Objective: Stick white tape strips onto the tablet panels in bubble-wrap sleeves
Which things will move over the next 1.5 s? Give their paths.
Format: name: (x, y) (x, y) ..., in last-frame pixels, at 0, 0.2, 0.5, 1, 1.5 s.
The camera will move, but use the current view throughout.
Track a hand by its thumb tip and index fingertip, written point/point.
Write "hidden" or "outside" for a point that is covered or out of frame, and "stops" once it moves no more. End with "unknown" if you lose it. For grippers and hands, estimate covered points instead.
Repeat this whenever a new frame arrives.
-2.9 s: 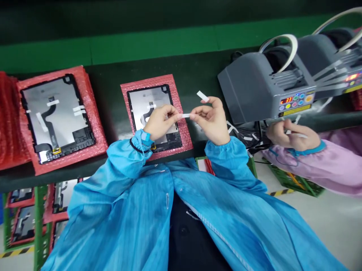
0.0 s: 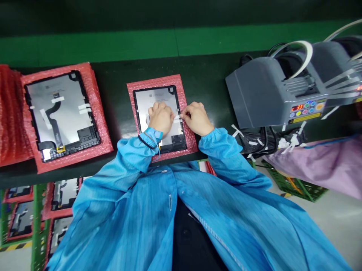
tablet panel in red bubble-wrap sleeve: (162, 119) (162, 119) (162, 119) (163, 120) (120, 111)
left hand: (172, 115)/(171, 119) (172, 116)/(171, 115) (169, 117)/(169, 116) (139, 124)/(139, 126) (80, 122)/(68, 110)
right hand: (180, 115)/(181, 117) (184, 115)/(182, 115) (185, 124)/(178, 116) (178, 110)/(181, 110) (122, 103)/(127, 82)

